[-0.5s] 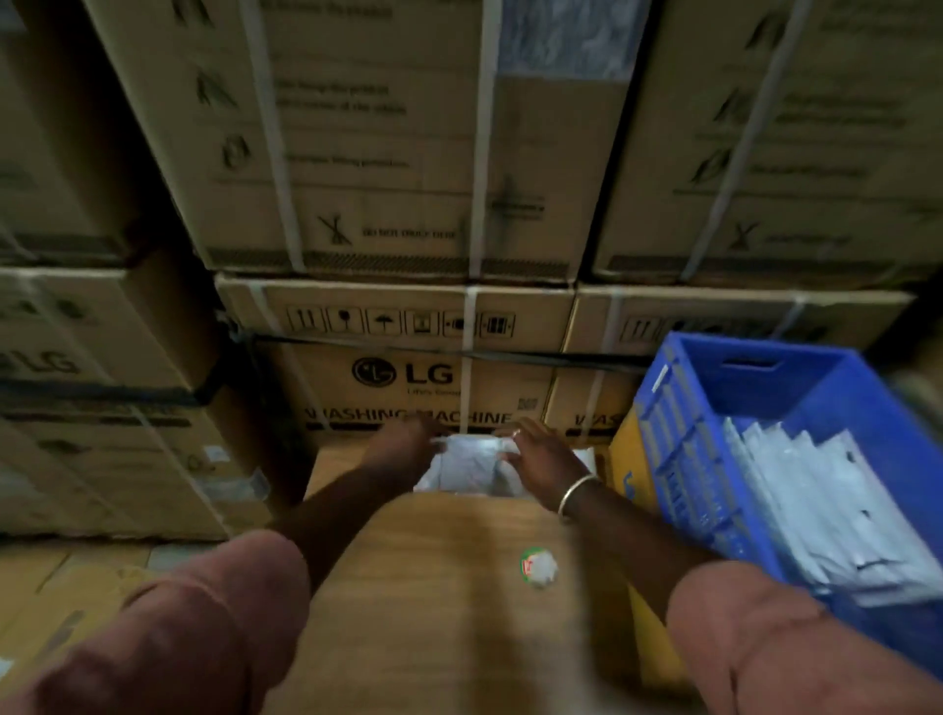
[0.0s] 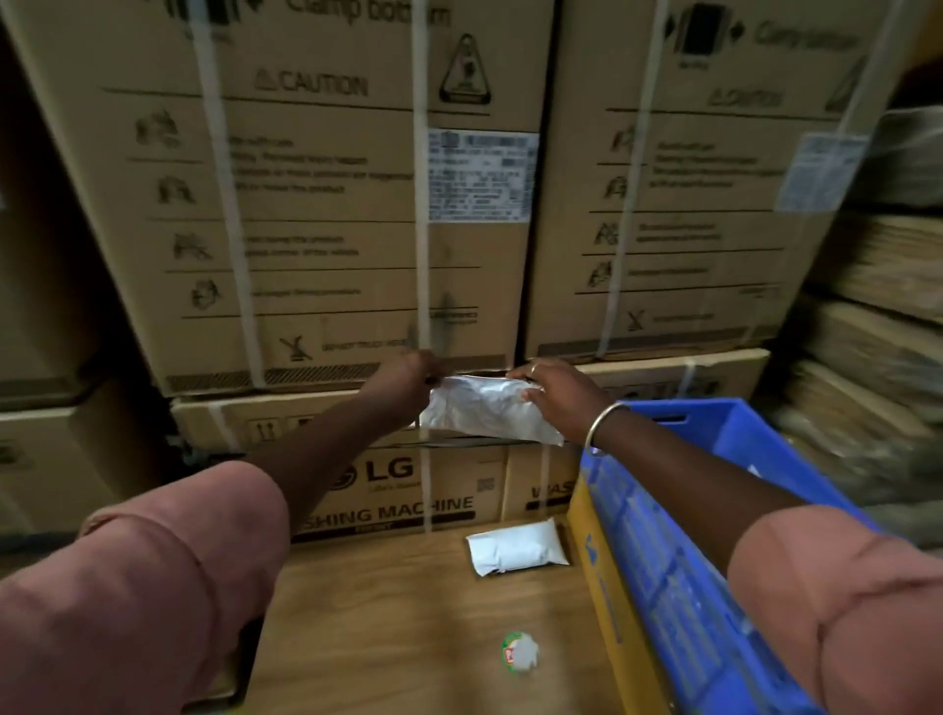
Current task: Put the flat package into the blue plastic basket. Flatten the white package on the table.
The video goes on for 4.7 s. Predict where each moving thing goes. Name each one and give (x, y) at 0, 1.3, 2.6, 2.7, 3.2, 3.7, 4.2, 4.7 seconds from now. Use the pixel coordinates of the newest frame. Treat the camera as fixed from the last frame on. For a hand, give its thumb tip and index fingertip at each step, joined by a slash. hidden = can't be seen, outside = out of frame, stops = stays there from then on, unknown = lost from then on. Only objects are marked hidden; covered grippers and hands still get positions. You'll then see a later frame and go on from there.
white flat package: (488, 408) (722, 515) (731, 551) hidden hidden hidden hidden hidden
white flat package: (516, 547) (516, 547) (516, 547) (516, 547) (506, 544) (505, 612) outside outside
left hand: (425, 385)/(448, 373) (655, 481)/(666, 489) (508, 408)/(511, 398) (474, 420)/(477, 412) (460, 537)/(455, 519) (491, 618)/(484, 603) (471, 713)/(472, 671) (482, 712)/(470, 672)
right hand: (526, 392)/(513, 376) (711, 543)/(717, 534) (588, 400)/(587, 407) (533, 405)/(532, 410) (516, 547)/(512, 526) (505, 629)/(510, 597) (498, 712)/(496, 665) (497, 714)/(500, 670)

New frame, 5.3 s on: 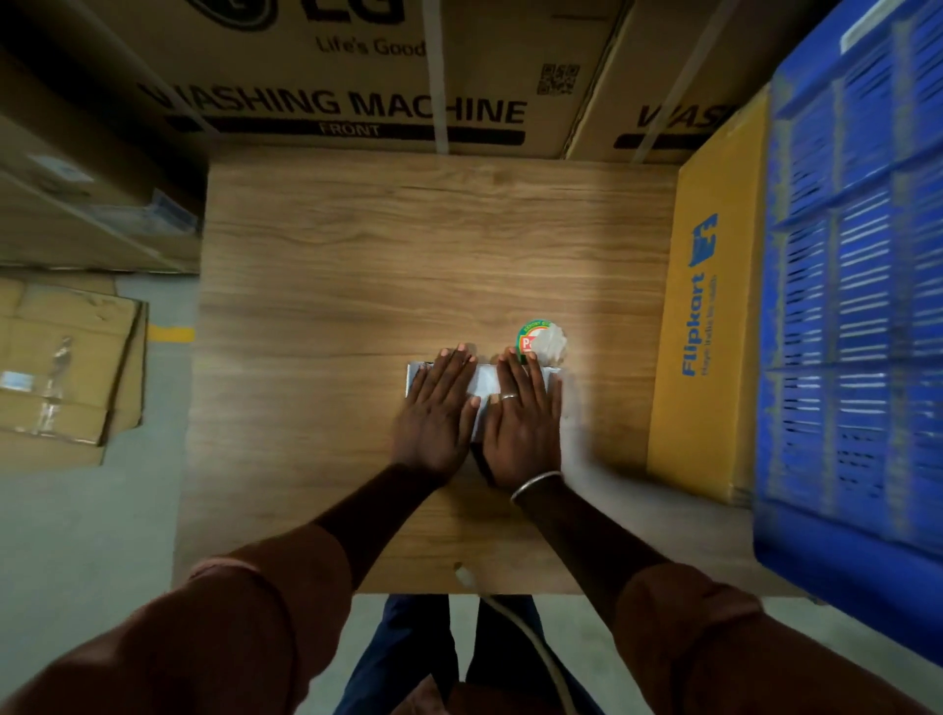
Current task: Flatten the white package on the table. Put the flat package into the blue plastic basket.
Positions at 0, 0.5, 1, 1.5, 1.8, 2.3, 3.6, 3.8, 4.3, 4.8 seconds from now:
white flat package: (483, 391) (475, 383) (476, 384) (467, 390) (467, 391) (478, 399) outside outside (832, 231) (775, 239)
left hand: (468, 397)/(466, 360) (458, 396)/(447, 356) (454, 397)/(446, 354) (484, 394)/(482, 354) (483, 395)/(482, 353) (469, 439)/(463, 392) unknown
right hand: (495, 402)/(506, 360) (471, 398)/(485, 353) (478, 398)/(488, 355) (498, 403)/(516, 363) (501, 403)/(516, 362) (491, 428)/(506, 400) unknown

